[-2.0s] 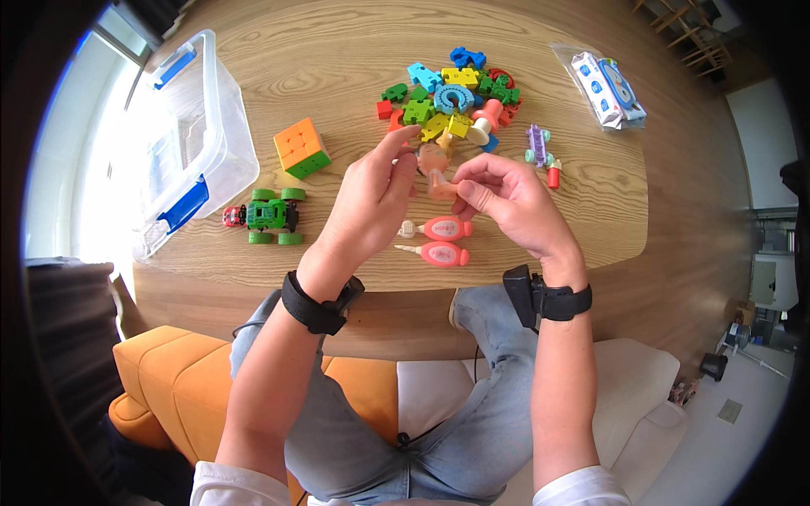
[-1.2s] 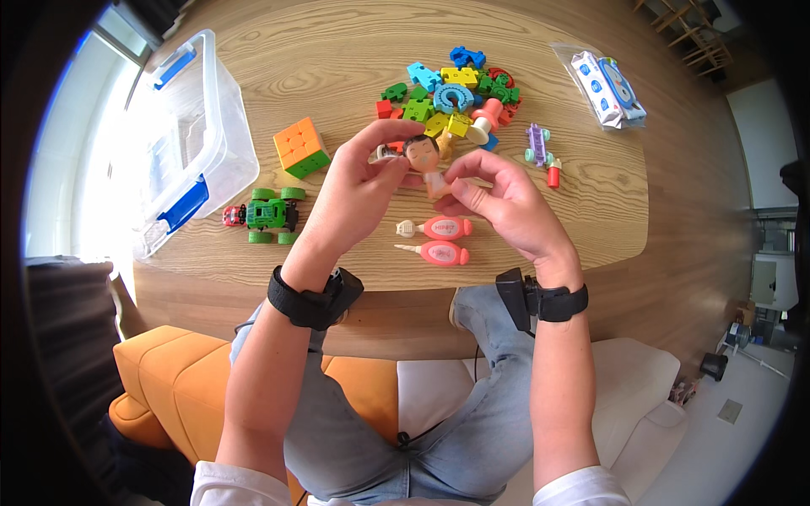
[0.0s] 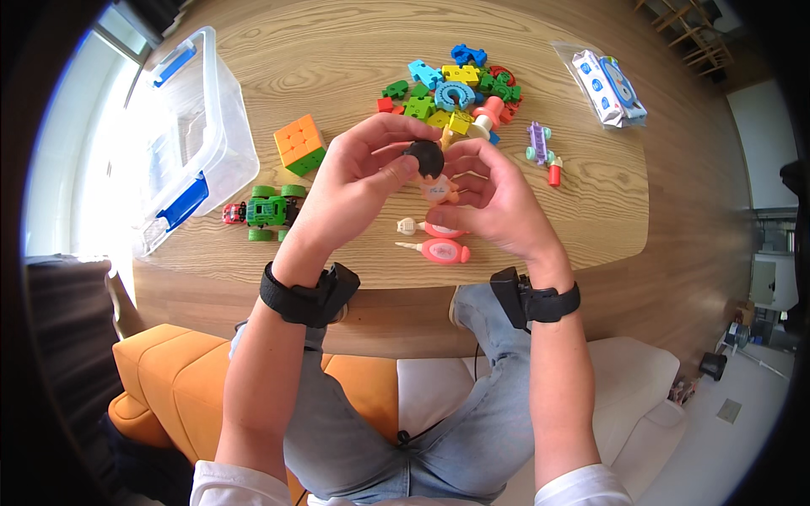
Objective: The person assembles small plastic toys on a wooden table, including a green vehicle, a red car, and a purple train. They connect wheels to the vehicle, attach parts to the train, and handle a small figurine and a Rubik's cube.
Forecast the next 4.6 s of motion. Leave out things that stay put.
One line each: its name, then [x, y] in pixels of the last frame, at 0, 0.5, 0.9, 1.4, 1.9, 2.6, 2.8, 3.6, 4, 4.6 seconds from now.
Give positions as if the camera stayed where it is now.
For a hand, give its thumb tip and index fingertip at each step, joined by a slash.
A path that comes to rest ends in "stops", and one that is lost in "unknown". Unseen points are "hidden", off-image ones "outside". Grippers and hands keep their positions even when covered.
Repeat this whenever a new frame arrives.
black-haired doll figurine: [430, 170] [395, 193] [369, 204] [371, 215] stops
fluffy white animal toy: [390, 167] [390, 167] [390, 167] [390, 167] [390, 167] [390, 167] [390, 167] [390, 167] [390, 170] [424, 165]
left hand: [412, 163]/[429, 132] [399, 182]/[405, 159] [371, 205]/[385, 172] [367, 225]/[392, 188] [381, 229]/[392, 191] [389, 168]/[371, 139] [384, 162]/[374, 144] [363, 171]/[373, 155] [363, 179]/[391, 155] [385, 171]/[410, 156]
right hand: [425, 216]/[440, 161] [419, 228]/[426, 175] [431, 205]/[437, 172] [434, 203]/[441, 174] [453, 190]/[462, 164] [571, 164]/[574, 153] [560, 170]/[561, 157] [494, 182]/[495, 168] [430, 190]/[414, 154] [407, 177]/[417, 148]

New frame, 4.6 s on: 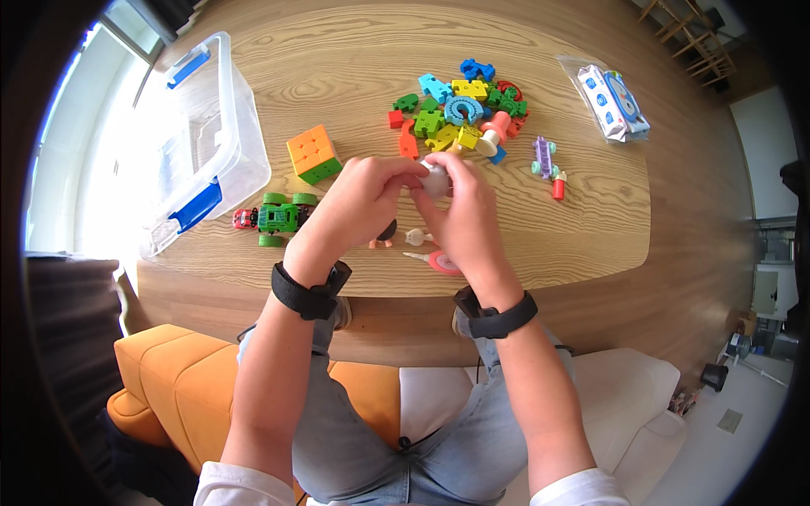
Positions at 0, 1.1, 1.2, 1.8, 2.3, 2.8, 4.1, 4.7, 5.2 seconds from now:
black-haired doll figurine: [385, 234] [376, 211] [373, 202] [370, 181] [366, 177] [359, 172] [365, 178] [364, 178] hidden
fluffy white animal toy: [434, 180] [533, 210] [535, 207] [534, 210] [534, 212] [534, 212] [534, 212] [534, 212] [527, 211]
small tan animal figurine: [454, 149] [454, 149] [454, 149] [454, 149] [454, 149] [467, 174] [392, 185] stops
left hand: [395, 182]/[419, 168] [378, 219]/[384, 197] [371, 209]/[379, 188] [365, 189]/[376, 162] [389, 178]/[376, 155] [371, 169]/[368, 152] [353, 193]/[360, 162] [360, 190]/[363, 150] [372, 194]/[385, 156]
right hand: [416, 189]/[426, 161] [525, 222]/[538, 199] [528, 216]/[540, 191] [479, 204]/[487, 188] [439, 196]/[434, 153] [456, 188]/[464, 164] [395, 193]/[396, 175] [396, 192]/[398, 162] [521, 198]/[541, 170]

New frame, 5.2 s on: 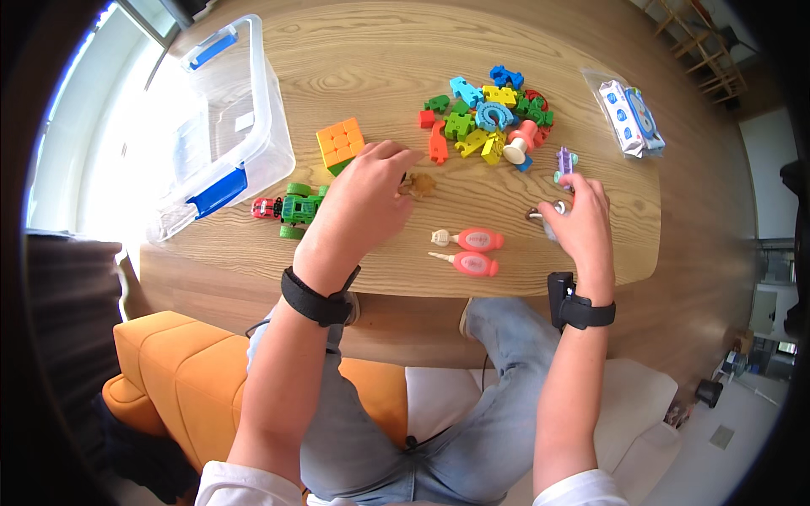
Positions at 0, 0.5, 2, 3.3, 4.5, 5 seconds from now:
fluffy white animal toy: [549, 219] [558, 214] [460, 186] stops
pink toy tool with round cream tip: [472, 239] [472, 239] [472, 239] [432, 230] [414, 226] [418, 220]
left hand: [402, 192]/[417, 155] [401, 192]/[427, 160] [428, 189]/[449, 164] [390, 234]/[401, 217] [376, 227]/[389, 214] [378, 220]/[393, 207]
right hand: [543, 206]/[563, 180] [548, 221]/[569, 207] [468, 187]/[460, 157] [461, 236]/[454, 221] [444, 227]/[438, 217] [447, 222]/[443, 213]

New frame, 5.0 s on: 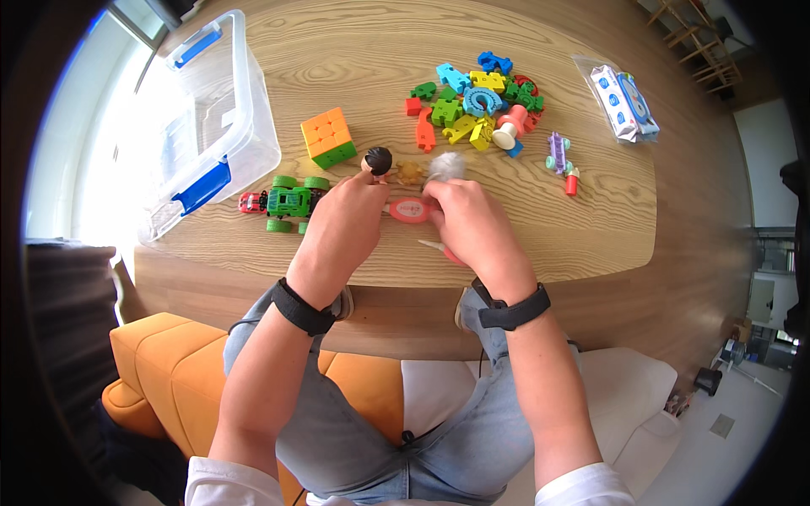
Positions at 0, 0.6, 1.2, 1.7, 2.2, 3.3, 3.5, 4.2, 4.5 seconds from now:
pink toy tool with round cream tip: [405, 209] [413, 208] [438, 210] stops
pink toy tool with pointed tip: [447, 250] [447, 250] [460, 252] [458, 255] [430, 246] [411, 243] [413, 244] [436, 249] [436, 249]
left hand: [365, 211]/[380, 198] [373, 215]/[379, 197] [424, 249]/[430, 237] [429, 255]/[439, 243] [399, 243]/[413, 229] [380, 234]/[388, 229] [376, 236]/[385, 234] [421, 228]/[421, 218] [428, 210]/[421, 205]
right hand: [435, 210]/[431, 202] [448, 215]/[445, 205] [477, 257]/[489, 236] [479, 254]/[473, 241] [452, 245]/[447, 232] [432, 231]/[429, 228] [435, 238]/[422, 221] [501, 204]/[510, 194] [560, 184]/[570, 183]

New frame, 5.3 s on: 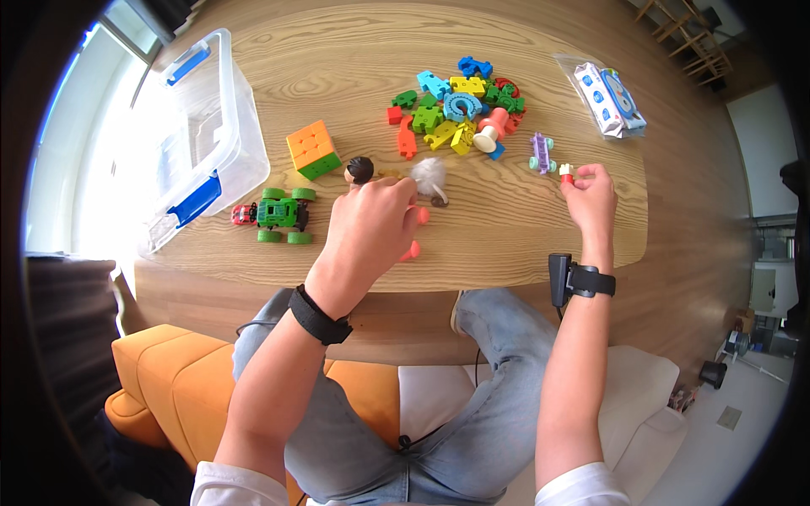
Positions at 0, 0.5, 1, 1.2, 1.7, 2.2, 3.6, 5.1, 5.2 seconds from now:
small red and cream block: [567, 175] [503, 184] [457, 214] [451, 213] stops
purple wheeled train base: [542, 153] [542, 153] [542, 153] [542, 153] [542, 153] [542, 153] [548, 152] [476, 219] [475, 230]
left hand: [409, 211]/[400, 206] [414, 207]/[405, 201] [409, 205]/[400, 197] [406, 205]/[397, 198] [404, 207]/[397, 197] [402, 204]/[397, 197] [401, 206]/[398, 198] [463, 244]/[461, 208] [463, 254]/[462, 218]
right hand: [563, 182]/[578, 173] [492, 191]/[495, 173] [455, 220]/[450, 203] [452, 222]/[448, 199] [467, 215]/[466, 192] [541, 164]/[551, 157] [550, 159]/[555, 160] [479, 252]/[472, 209] [481, 257]/[472, 218]

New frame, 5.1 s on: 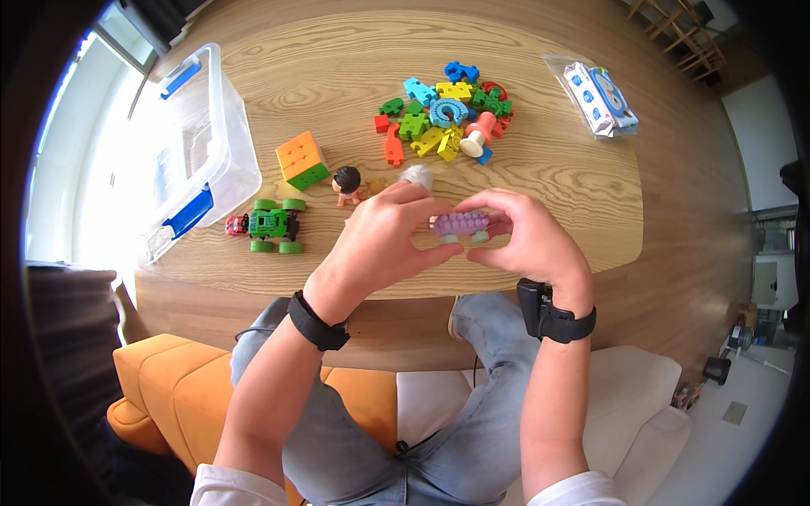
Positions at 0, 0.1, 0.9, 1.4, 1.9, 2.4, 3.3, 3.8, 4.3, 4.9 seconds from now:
purple wheeled train base: [461, 224] [460, 235] [452, 245] [445, 245] stops
left hand: [450, 249]/[447, 214] [451, 259]/[448, 223] [433, 272]/[440, 238] [417, 261]/[428, 236] [411, 258]/[418, 237] [414, 258]/[420, 237] [416, 225]/[406, 224] [413, 212]/[405, 209] [410, 211]/[403, 208] [409, 191]/[402, 176]
right hand: [467, 257]/[459, 214] [470, 262]/[460, 223] [466, 270]/[469, 231] [457, 266]/[459, 226] [452, 266]/[453, 225] [454, 266]/[454, 224] [462, 174]/[471, 133] [465, 164]/[467, 139] [467, 155]/[475, 147] [488, 146]/[493, 147]

